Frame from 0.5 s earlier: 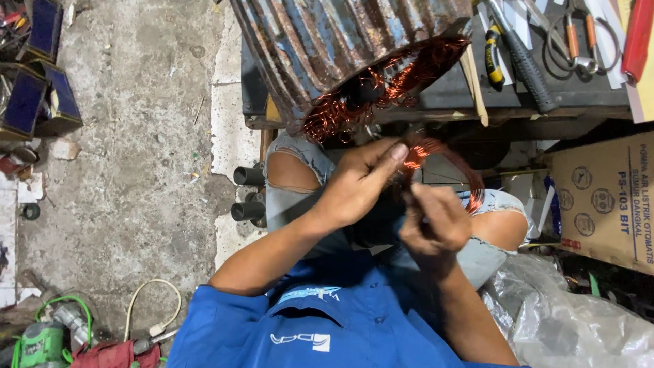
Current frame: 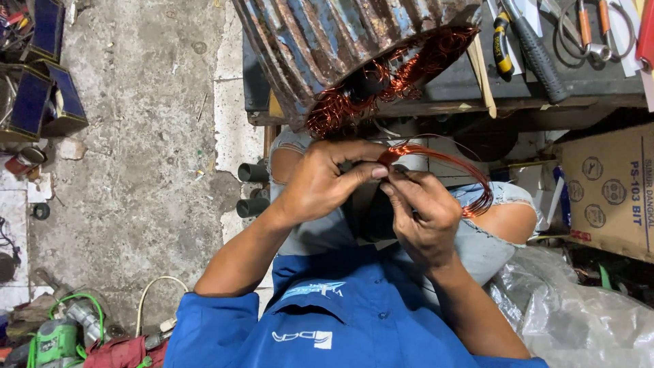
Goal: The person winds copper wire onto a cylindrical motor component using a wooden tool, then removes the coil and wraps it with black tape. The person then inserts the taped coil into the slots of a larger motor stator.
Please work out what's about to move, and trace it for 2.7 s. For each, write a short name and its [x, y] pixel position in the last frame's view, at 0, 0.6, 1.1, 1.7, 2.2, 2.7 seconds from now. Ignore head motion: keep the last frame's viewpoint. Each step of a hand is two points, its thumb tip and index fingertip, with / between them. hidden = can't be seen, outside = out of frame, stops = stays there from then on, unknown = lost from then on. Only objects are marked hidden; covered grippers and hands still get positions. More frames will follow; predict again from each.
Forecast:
copper wire coil: [439, 178] [456, 161] [439, 134] [438, 131] [444, 128] [446, 112]
left hand: [384, 169]/[391, 153] [372, 142]/[378, 115] [298, 146]/[307, 130] [228, 64]/[240, 47] outside unknown
right hand: [388, 180]/[387, 174] [395, 135]/[392, 127] [373, 109]/[369, 118] [366, 117]/[363, 109] [374, 122]/[368, 138] [378, 104]/[364, 121]

